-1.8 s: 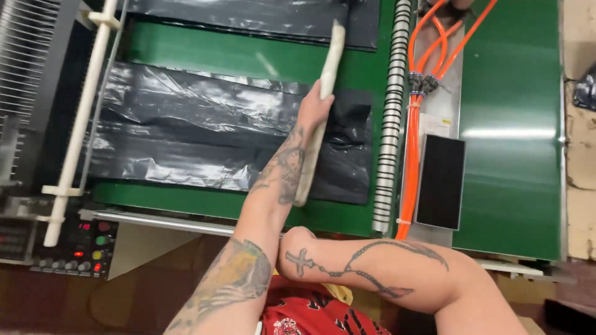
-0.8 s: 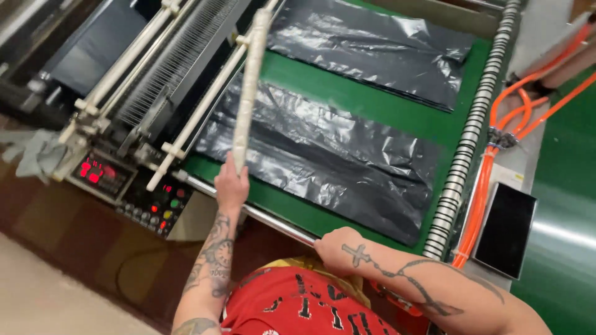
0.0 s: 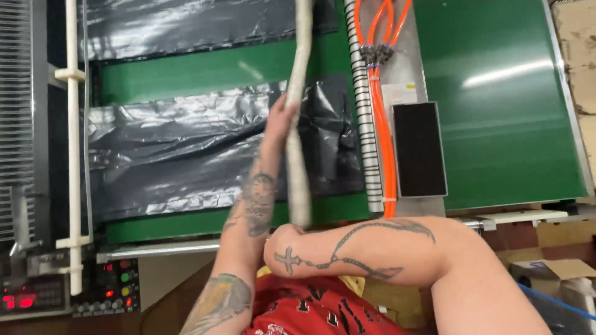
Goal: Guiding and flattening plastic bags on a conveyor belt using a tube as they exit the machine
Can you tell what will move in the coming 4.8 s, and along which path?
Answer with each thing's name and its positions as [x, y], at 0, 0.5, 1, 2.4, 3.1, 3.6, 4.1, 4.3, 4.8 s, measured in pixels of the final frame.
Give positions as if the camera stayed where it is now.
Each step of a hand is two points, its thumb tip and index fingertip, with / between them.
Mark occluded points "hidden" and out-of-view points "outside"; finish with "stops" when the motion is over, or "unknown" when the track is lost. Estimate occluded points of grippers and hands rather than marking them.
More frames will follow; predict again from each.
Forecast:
long bent white tube: [294, 98] [158, 185] [89, 171] [110, 187] [254, 61] [224, 123] [105, 209] [86, 204] [260, 103]
left hand: [293, 106]/[291, 94] [176, 226]/[155, 212] [123, 205]/[93, 196] [147, 224]/[118, 218] [258, 98]/[240, 85] [228, 145]/[214, 123] [143, 251]/[117, 242] [128, 243]/[97, 236] [267, 116]/[256, 101]
right hand: [280, 256]/[281, 262] [281, 273]/[279, 273] [274, 276]/[279, 269] [278, 274]/[284, 268] [290, 251]/[298, 255] [292, 263]/[302, 266] [276, 291]/[278, 278] [276, 292]/[280, 279] [293, 264]/[295, 267]

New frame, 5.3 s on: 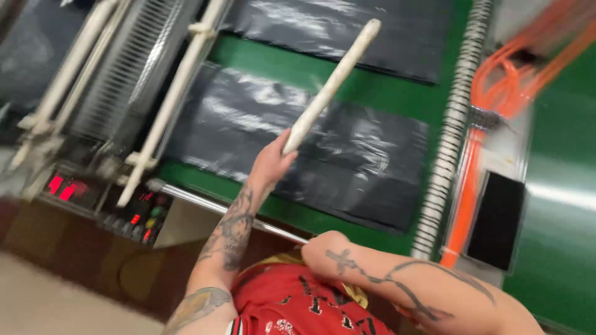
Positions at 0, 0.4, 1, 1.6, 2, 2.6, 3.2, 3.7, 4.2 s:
long bent white tube: [307, 121] [189, 141] [186, 142] [192, 150] [189, 147] [209, 143] [289, 89] [325, 127] [224, 151]
left hand: [296, 154]/[290, 130] [201, 185]/[185, 169] [200, 187]/[178, 174] [203, 191]/[186, 177] [200, 192]/[185, 177] [203, 187]/[189, 168] [298, 104]/[284, 88] [324, 137]/[322, 123] [227, 200]/[211, 183]
right hand: [327, 273]/[318, 266] [307, 270]/[315, 262] [310, 268]/[315, 268] [311, 273]/[315, 267] [309, 270]/[314, 265] [305, 268]/[306, 263] [302, 252]/[305, 260] [294, 257]/[301, 265] [299, 266]/[303, 259]

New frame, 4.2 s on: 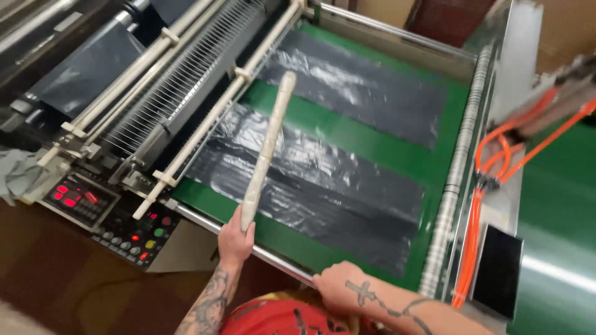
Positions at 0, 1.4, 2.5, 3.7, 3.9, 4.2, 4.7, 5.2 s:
long bent white tube: [258, 177] [324, 145] [251, 165] [289, 159] [214, 178] [140, 188] [303, 136] [373, 190]
left hand: [253, 222]/[241, 204] [327, 150]/[323, 143] [241, 206]/[232, 189] [290, 182]/[293, 174] [252, 214]/[250, 207] [224, 221]/[210, 209] [246, 170]/[250, 160] [218, 206]/[216, 199]
right hand: [323, 293]/[325, 287] [325, 288]/[325, 291] [333, 300]/[332, 289] [296, 281]/[301, 262] [293, 282]/[295, 244] [290, 275]/[295, 256] [287, 226]/[300, 226] [332, 248]/[344, 249]

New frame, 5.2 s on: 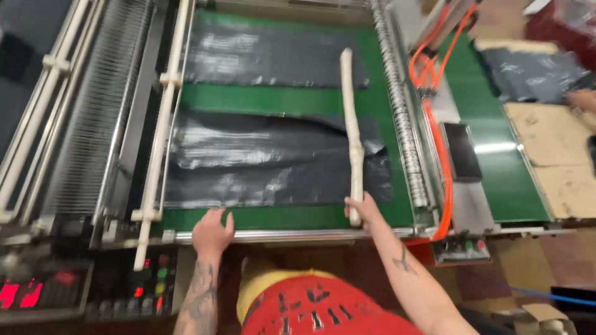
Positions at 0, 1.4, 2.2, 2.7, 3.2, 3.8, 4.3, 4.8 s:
long bent white tube: [353, 135] [367, 121] [229, 138] [253, 137] [380, 135] [236, 140] [237, 136] [357, 129]
left hand: [231, 212]/[225, 207] [225, 209]/[219, 210] [244, 236]/[228, 228] [242, 236]/[225, 229] [242, 236]/[228, 232] [233, 233]/[220, 227] [241, 234]/[223, 228] [239, 232]/[226, 228]
right hand: [344, 197]/[351, 194] [357, 181]/[363, 183] [260, 204]/[259, 184] [259, 187]/[264, 172] [362, 183]/[365, 185] [272, 218]/[273, 192] [265, 202]/[269, 179] [347, 191]/[360, 187]

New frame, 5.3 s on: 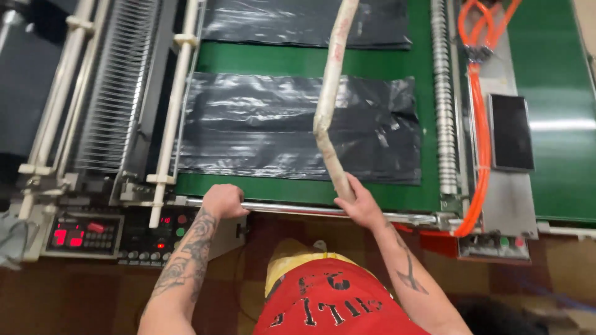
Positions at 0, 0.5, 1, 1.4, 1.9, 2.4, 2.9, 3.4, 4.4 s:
long bent white tube: [326, 102] [244, 102] [358, 89] [392, 93] [293, 92] [256, 86] [394, 107] [304, 95] [368, 96]
right hand: [335, 201]/[342, 173] [284, 188]/[285, 158] [347, 173]/[364, 158] [366, 176]/[383, 165] [305, 193]/[316, 165] [283, 182]/[292, 158] [369, 171]/[371, 171] [312, 195]/[317, 173] [345, 180]/[360, 167]

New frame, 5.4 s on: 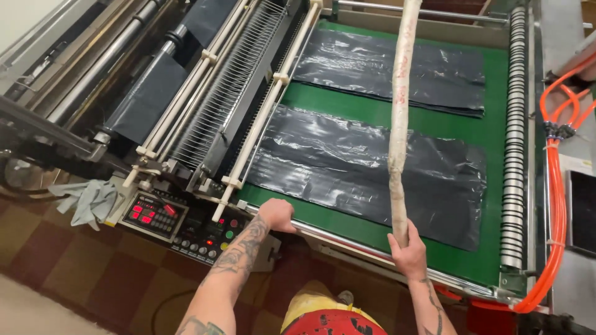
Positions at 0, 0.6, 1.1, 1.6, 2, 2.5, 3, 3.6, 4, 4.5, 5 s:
long bent white tube: [399, 126] [409, 146] [408, 137] [407, 155] [396, 152] [324, 128] [427, 165] [426, 170] [410, 158] [376, 124] [343, 114]
left hand: [296, 230]/[284, 222] [300, 232]/[290, 224] [295, 226]/[287, 221] [327, 244]/[303, 232] [332, 249]/[304, 236] [332, 252]/[303, 237] [341, 257]/[309, 241] [338, 251]/[305, 238] [314, 239]/[304, 206] [295, 203]/[284, 193] [295, 206]/[286, 203]
right hand: [391, 237]/[404, 219] [388, 234]/[407, 219] [389, 233]/[407, 218] [392, 239]/[412, 222] [391, 242]/[408, 224] [339, 223]/[352, 202] [409, 233]/[426, 226] [407, 240]/[418, 230] [397, 241]/[404, 233] [361, 211]/[370, 196] [349, 203]/[357, 191]

